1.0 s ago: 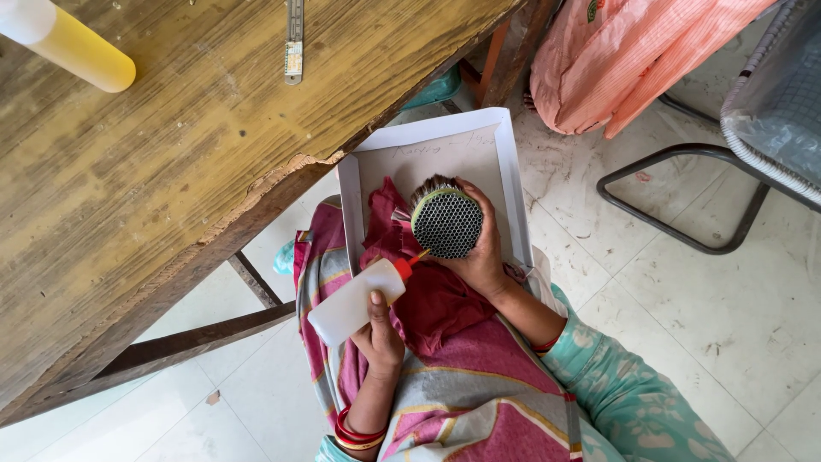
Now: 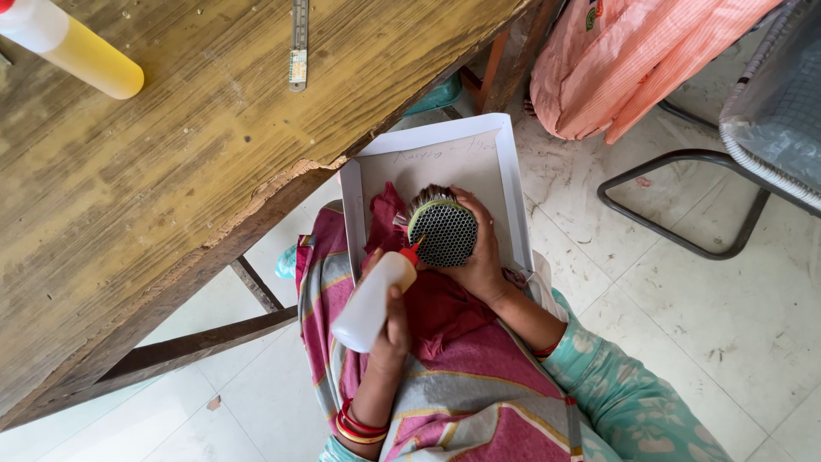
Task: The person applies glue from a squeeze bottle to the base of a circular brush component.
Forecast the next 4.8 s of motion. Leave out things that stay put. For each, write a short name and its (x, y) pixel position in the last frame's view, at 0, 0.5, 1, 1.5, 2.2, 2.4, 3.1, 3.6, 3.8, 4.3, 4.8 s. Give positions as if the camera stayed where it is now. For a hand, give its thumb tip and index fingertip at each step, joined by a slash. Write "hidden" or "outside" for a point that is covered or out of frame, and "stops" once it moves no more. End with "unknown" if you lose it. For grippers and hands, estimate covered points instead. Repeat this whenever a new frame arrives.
translucent white squeeze bottle with red nozzle: (376, 299) (340, 287) (342, 285) (362, 296) (403, 300) (386, 304) (382, 297) (339, 282) (340, 283) (344, 289) (349, 292)
round brush with honeycomb base and yellow-green band: (441, 230) (455, 221) (454, 222) (448, 227) (442, 232) (442, 231) (443, 231) (460, 217) stops
left hand: (402, 291)/(381, 263) (342, 282)/(358, 263) (345, 281)/(360, 264) (375, 284)/(367, 256) (415, 273)/(397, 257) (406, 280)/(378, 255) (408, 273)/(379, 250) (342, 280)/(362, 259) (342, 280)/(363, 262) (351, 285)/(363, 267) (357, 288)/(366, 269)
right hand: (420, 259)/(462, 198) (422, 256)/(480, 190) (423, 258)/(480, 192) (419, 260)/(473, 194) (423, 260)/(461, 203) (420, 262)/(462, 202) (423, 262)/(461, 202) (425, 257)/(485, 187) stops

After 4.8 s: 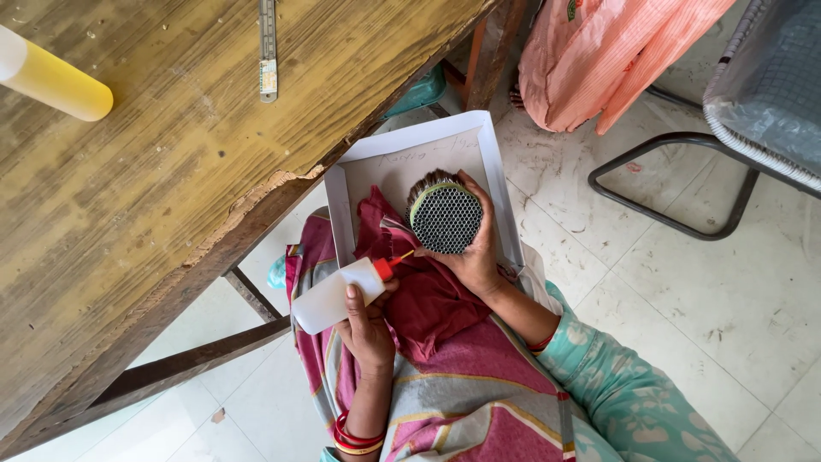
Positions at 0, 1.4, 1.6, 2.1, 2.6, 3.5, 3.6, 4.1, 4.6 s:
translucent white squeeze bottle with red nozzle: (340, 294) (350, 296) (360, 296) (384, 303) (421, 307) (341, 265) (340, 272) (332, 260) (349, 267)
round brush with honeycomb base and yellow-green band: (445, 214) (434, 218) (426, 222) (419, 229) (414, 231) outside outside outside outside
dark red cloth rag: (419, 290) (419, 290) (419, 290) (419, 290) (419, 290) (419, 290) (419, 290) (411, 282) (378, 286)
left hand: (347, 290)/(356, 270) (361, 291)/(369, 273) (372, 292)/(372, 275) (408, 292)/(395, 260) (432, 282)/(407, 258) (339, 264)/(373, 249) (337, 271)/(371, 255) (330, 258)/(361, 240) (353, 265)/(371, 253)
right hand: (415, 253)/(471, 182) (412, 248)/(457, 184) (409, 254)/(447, 189) (411, 251)/(432, 198) (418, 244)/(427, 202) (425, 8)/outside outside (453, 283)/(452, 245) (411, 251)/(401, 236)

